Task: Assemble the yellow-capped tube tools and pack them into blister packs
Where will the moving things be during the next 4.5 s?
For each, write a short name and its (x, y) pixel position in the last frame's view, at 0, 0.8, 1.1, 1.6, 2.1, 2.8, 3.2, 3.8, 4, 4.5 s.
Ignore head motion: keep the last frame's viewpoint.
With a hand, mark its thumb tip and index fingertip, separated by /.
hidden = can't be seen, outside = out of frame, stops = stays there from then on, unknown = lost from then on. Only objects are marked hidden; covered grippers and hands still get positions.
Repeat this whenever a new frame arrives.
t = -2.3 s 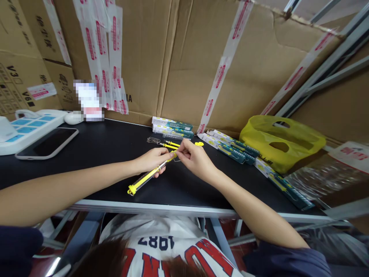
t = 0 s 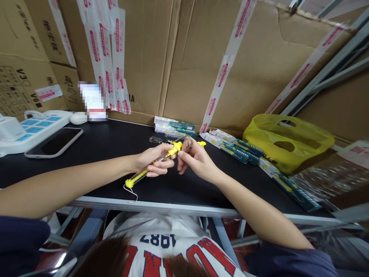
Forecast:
clear tube spring scale with yellow caps and hook: (154, 165) (153, 166) (158, 157) (160, 156) (161, 157) (171, 153) (192, 141) (194, 139) stops
left hand: (176, 146)/(172, 160) (172, 147)/(170, 159) (173, 145)/(173, 149) (176, 152)/(171, 157) (176, 155)/(173, 157) (176, 150)/(175, 148) (181, 160)/(180, 157) (179, 162)/(180, 151) (178, 160)/(178, 154) (178, 155)/(178, 162)
right hand: (177, 152)/(185, 152) (178, 153)/(184, 152) (183, 148)/(186, 150) (180, 150)/(176, 145) (180, 153)/(180, 152) (186, 142)/(186, 141) (203, 124)/(198, 126) (209, 121)/(198, 121) (209, 120)/(201, 121) (211, 120)/(202, 121)

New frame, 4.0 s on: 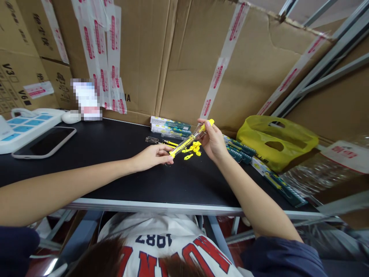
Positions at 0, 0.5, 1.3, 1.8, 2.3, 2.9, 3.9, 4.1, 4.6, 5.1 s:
left hand: (175, 160)/(175, 154) (174, 155)/(175, 161) (172, 155)/(171, 163) (169, 154)/(168, 159) (167, 152)/(164, 154) (167, 149)/(160, 155) (172, 158)/(169, 158) (172, 157)/(169, 159) (172, 155)/(169, 159) (172, 155)/(172, 161)
right hand: (205, 121)/(197, 121) (206, 120)/(198, 121) (208, 121)/(202, 122) (209, 121)/(203, 122) (208, 122)/(203, 123) (208, 122)/(204, 125) (207, 121)/(203, 124) (209, 121)/(204, 124) (210, 121)/(205, 123) (208, 121)/(203, 125)

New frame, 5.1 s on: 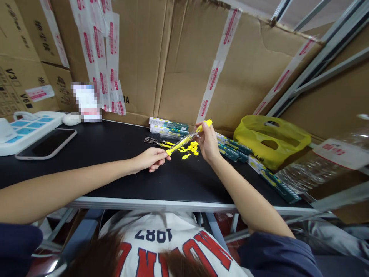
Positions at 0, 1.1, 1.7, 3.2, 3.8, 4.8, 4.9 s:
clear tube spring scale with yellow caps and hook: (189, 138) (195, 138) (181, 140) (160, 142) (148, 133) (154, 151) (155, 151)
long green and white package box: (229, 142) (229, 142) (229, 142) (224, 134) (184, 140) (192, 157) (193, 157)
left hand: (170, 155)/(169, 161) (172, 160)/(171, 157) (166, 144)/(164, 148) (159, 147)/(161, 140) (158, 136)/(156, 135) (168, 157)/(168, 147) (169, 158)/(168, 148)
right hand: (203, 122)/(199, 126) (212, 118)/(207, 125) (195, 127)/(191, 129) (214, 134)/(216, 128) (182, 145)/(179, 137) (168, 159)/(169, 144) (166, 160)/(169, 148)

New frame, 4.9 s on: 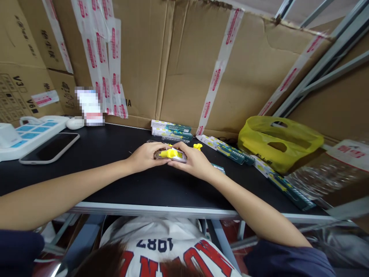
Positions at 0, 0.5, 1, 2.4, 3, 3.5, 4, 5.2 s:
clear tube spring scale with yellow caps and hook: (157, 155) (154, 154) (149, 153) (175, 150) (173, 152) (171, 154) (168, 158) (170, 155)
long green and white package box: (196, 161) (201, 157) (200, 161) (206, 163) (202, 165) stops
left hand: (171, 162)/(171, 151) (166, 158)/(167, 149) (163, 162)/(166, 148) (161, 144)/(158, 142) (167, 150)/(167, 148) (168, 159)/(170, 150) (172, 167)/(161, 160) (168, 152)/(163, 152)
right hand: (169, 164)/(171, 151) (175, 158)/(175, 148) (170, 164)/(172, 155) (178, 155)/(176, 149) (174, 158)/(173, 151) (172, 160)/(170, 151) stops

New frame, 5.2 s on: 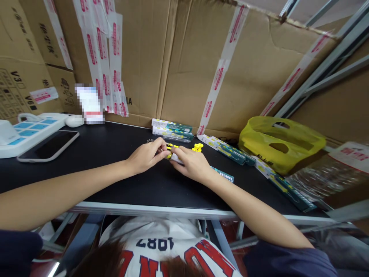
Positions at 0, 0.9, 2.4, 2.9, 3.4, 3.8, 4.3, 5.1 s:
long green and white package box: (202, 168) (201, 166) (198, 169) (202, 165) (202, 164) (199, 168) (196, 167) (196, 161)
left hand: (169, 152)/(165, 152) (172, 152)/(169, 147) (171, 157)/(166, 153) (167, 154)/(168, 150) (168, 153)/(166, 155) (169, 155)/(167, 157) (167, 153)/(167, 155) (165, 152)/(165, 143)
right hand: (172, 162)/(171, 154) (172, 161)/(173, 147) (168, 167)/(167, 153) (173, 160)/(174, 146) (174, 157)/(176, 143) (170, 163)/(171, 149) (170, 167)/(171, 150) (174, 157)/(174, 148)

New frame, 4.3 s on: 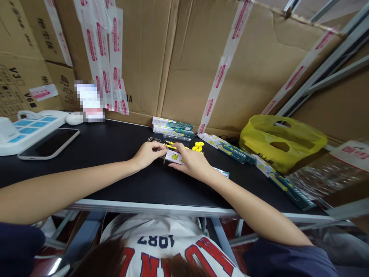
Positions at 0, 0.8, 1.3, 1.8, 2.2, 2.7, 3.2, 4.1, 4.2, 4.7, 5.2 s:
long green and white package box: (197, 165) (197, 159) (196, 160) (195, 160) (195, 159) (194, 160) (195, 162) (188, 160) (187, 159) (182, 127) (178, 132)
left hand: (168, 151)/(168, 153) (166, 150)/(166, 141) (167, 151)/(166, 145) (168, 151)/(167, 149) (168, 145)/(166, 147) (168, 147)/(161, 151) (168, 149)/(163, 155) (169, 151)/(158, 152) (167, 148)/(157, 150) (156, 135)/(149, 137) (157, 129)/(152, 127)
right hand: (171, 165)/(171, 148) (174, 155)/(175, 146) (174, 157)/(174, 147) (173, 157)/(173, 148) (173, 157)/(173, 148) (172, 158)/(174, 150) (171, 160)/(172, 152) (211, 163)/(212, 164) (211, 161)/(210, 162) (206, 137)/(207, 124) (198, 137)/(197, 129)

